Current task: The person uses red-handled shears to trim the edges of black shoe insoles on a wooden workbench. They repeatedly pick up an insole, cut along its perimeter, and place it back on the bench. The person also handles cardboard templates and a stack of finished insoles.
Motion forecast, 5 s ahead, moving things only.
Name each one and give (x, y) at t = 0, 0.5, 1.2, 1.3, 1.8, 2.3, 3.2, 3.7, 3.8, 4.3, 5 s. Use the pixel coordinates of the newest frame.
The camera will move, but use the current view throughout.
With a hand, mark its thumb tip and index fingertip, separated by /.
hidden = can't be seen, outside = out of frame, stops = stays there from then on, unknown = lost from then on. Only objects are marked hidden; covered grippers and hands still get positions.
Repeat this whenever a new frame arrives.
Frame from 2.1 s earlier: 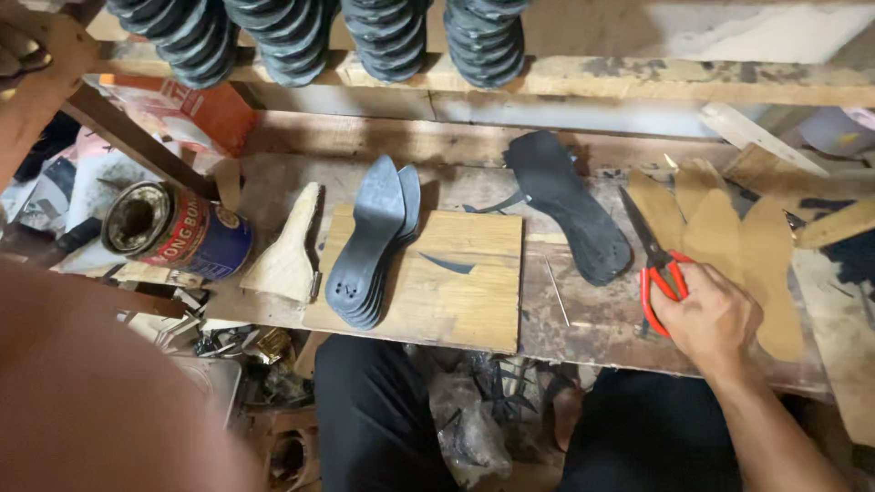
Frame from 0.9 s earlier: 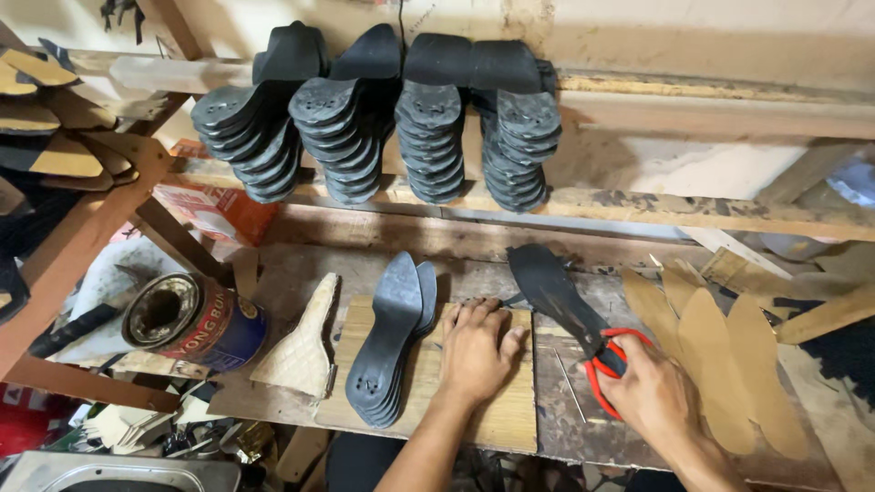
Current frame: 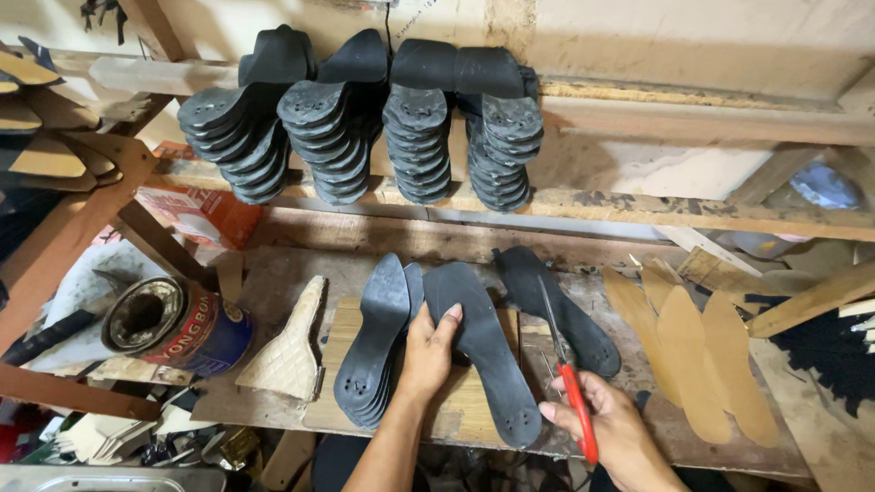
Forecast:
red-handled shears: (565, 361) (541, 368) (544, 377) (545, 376) (544, 374) (558, 370) (606, 387) (615, 416) (612, 420) (612, 435) (621, 446)
black insole with traced outline: (485, 350) (480, 352) (477, 352) (478, 353) (478, 353) (479, 351) (518, 416) (527, 425) (531, 429) (532, 447) (537, 453)
left hand: (456, 309)/(459, 293) (449, 308)/(456, 297) (448, 307)/(454, 293) (447, 308)/(455, 296) (448, 308)/(454, 298) (446, 306)/(451, 296) (522, 428)/(537, 370) (530, 429)/(534, 366) (543, 431)/(547, 364) (535, 450)/(543, 386) (545, 455)/(550, 390)
right hand: (544, 402)/(554, 386) (524, 402)/(527, 396) (530, 410)/(536, 403) (530, 410)/(536, 402) (530, 409)/(535, 398) (542, 401)/(538, 404) (581, 428)/(588, 405) (638, 458)/(645, 394) (640, 462)/(644, 399) (638, 479)/(641, 414) outside/(646, 431)

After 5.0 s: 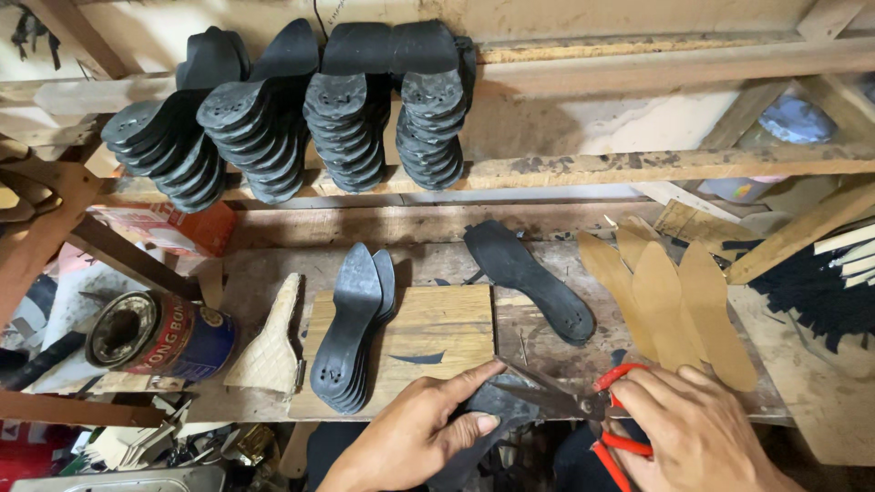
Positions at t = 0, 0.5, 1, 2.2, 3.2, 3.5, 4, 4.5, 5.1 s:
red-handled shears: (591, 406) (593, 416) (585, 373) (538, 437) stops
black insole with traced outline: (489, 421) (490, 425) (505, 399) (488, 399) (481, 403) (478, 405) (477, 400) (479, 403) (481, 406)
left hand: (497, 422)/(504, 360) (491, 430)/(502, 370) (521, 481)/(558, 438) (468, 361)/(467, 345) (465, 366)/(460, 346) stops
right hand: (618, 448)/(613, 388) (621, 448)/(627, 409) (592, 417)/(577, 415) (534, 474)/(533, 457) (538, 476)/(535, 455) (539, 478)/(536, 455) (542, 476)/(537, 450) (544, 479)/(537, 458) (551, 475)/(537, 466)

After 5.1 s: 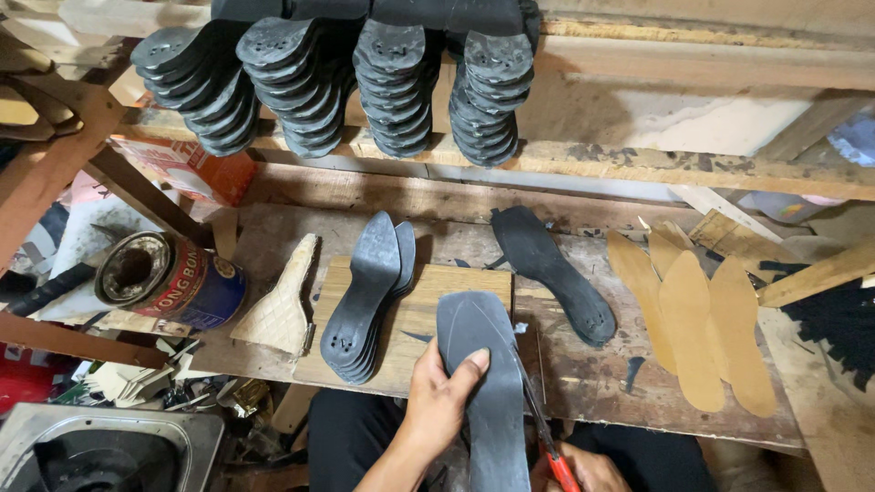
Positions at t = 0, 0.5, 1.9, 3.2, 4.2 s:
red-handled shears: (544, 435) (547, 441) (533, 439) (540, 380) (534, 392)
black insole with traced outline: (494, 396) (492, 401) (488, 419) (493, 384) (482, 396)
left hand: (481, 355)/(480, 338) (481, 362)/(479, 343) (479, 370)/(479, 340) (496, 326)/(497, 299) (488, 349)/(493, 321)
right hand: (547, 470)/(534, 459) (544, 458)/(527, 452) (537, 461)/(530, 468) (533, 412)/(549, 423) (526, 429)/(541, 431)

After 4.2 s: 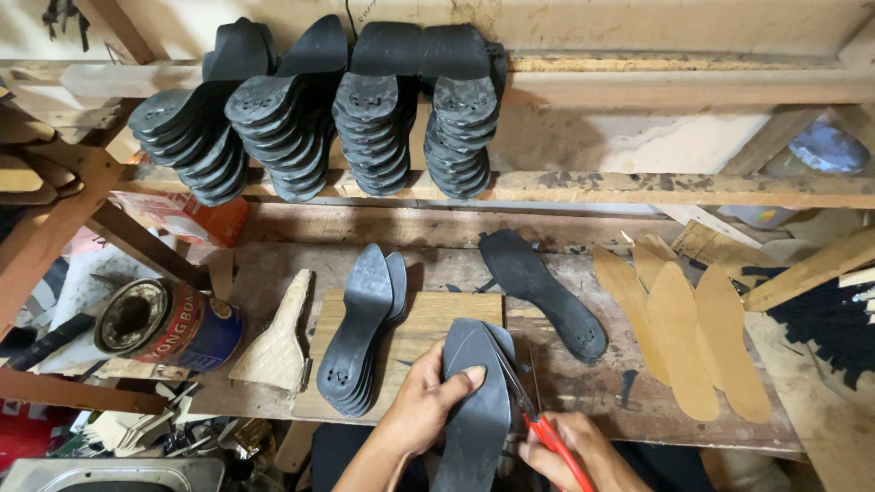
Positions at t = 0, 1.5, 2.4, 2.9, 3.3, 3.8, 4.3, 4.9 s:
red-handled shears: (530, 413) (547, 426) (560, 421) (536, 430) (540, 442) (550, 452) (544, 454) (549, 448)
black insole with traced outline: (477, 421) (459, 454) (420, 360) (408, 361) (409, 366) (411, 364) (417, 361) (423, 350)
left hand: (480, 373)/(484, 345) (480, 419)/(495, 392) (471, 406)/(481, 361) (466, 372)/(454, 347) (465, 382)/(454, 355) (466, 387)/(464, 361) (468, 394)/(467, 365) (473, 386)/(473, 357)
right hand: (525, 451)/(541, 452) (565, 474)/(563, 446) (558, 473)/(580, 479) (531, 474)/(540, 477) (535, 488)/(546, 484) outside outside outside

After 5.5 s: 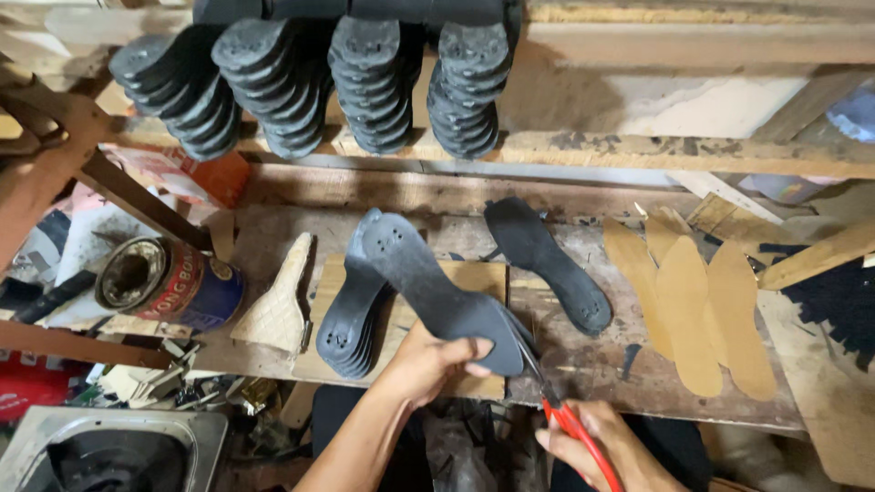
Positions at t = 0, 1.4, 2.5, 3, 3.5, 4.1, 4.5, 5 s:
red-handled shears: (550, 395) (536, 420) (532, 473) (536, 488) stops
black insole with traced outline: (437, 298) (437, 330) (433, 383) (431, 397) (434, 404) (438, 407) stops
left hand: (482, 345)/(487, 319) (475, 356)/(473, 341) (472, 412)/(470, 392) (468, 427)/(470, 410) (472, 436)/(473, 417) (475, 441)/(478, 422) (473, 441)/(476, 421) (477, 448)/(480, 427)
right hand: (545, 438)/(568, 447) (531, 469)/(548, 485) outside outside outside outside outside outside

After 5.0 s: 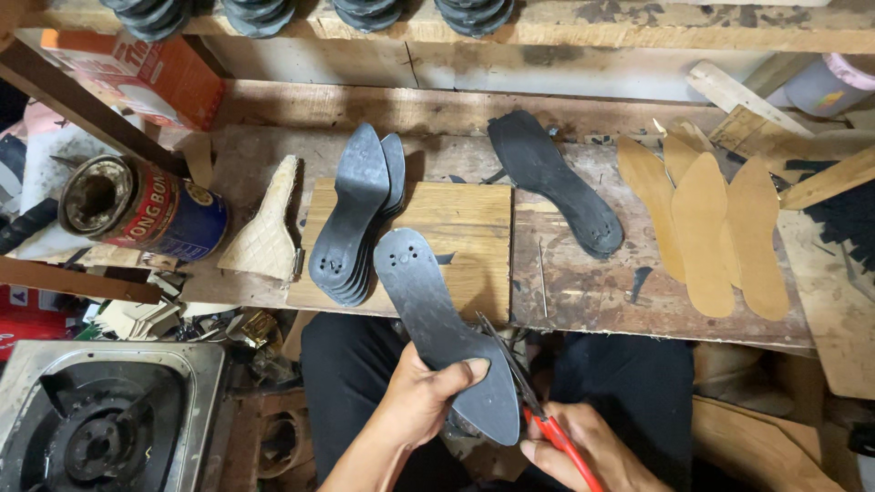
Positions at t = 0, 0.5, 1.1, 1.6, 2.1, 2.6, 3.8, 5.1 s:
red-handled shears: (532, 405) (529, 395) (541, 398) (543, 329) (540, 325) (539, 341) (580, 247) (547, 364)
black insole with traced outline: (442, 335) (445, 336) (443, 333) (450, 321) (428, 271) (428, 278) (360, 210) (356, 211)
black insole: (556, 180) (556, 180) (556, 180) (556, 180) (556, 180) (556, 180) (556, 180) (473, 299)
left hand: (481, 368)/(484, 348) (482, 369)/(487, 349) (474, 367)/(479, 346) (486, 355)/(492, 336) (455, 279)/(453, 264) (454, 286)/(452, 268) (347, 249)/(317, 227) (455, 288)/(456, 273)
right hand: (531, 450)/(544, 446) (528, 440)/(532, 438) (541, 435)/(558, 425) (536, 375)/(546, 395) (527, 357)/(550, 348) (535, 365)/(554, 351) (555, 275)/(561, 272) (526, 393)/(545, 345)

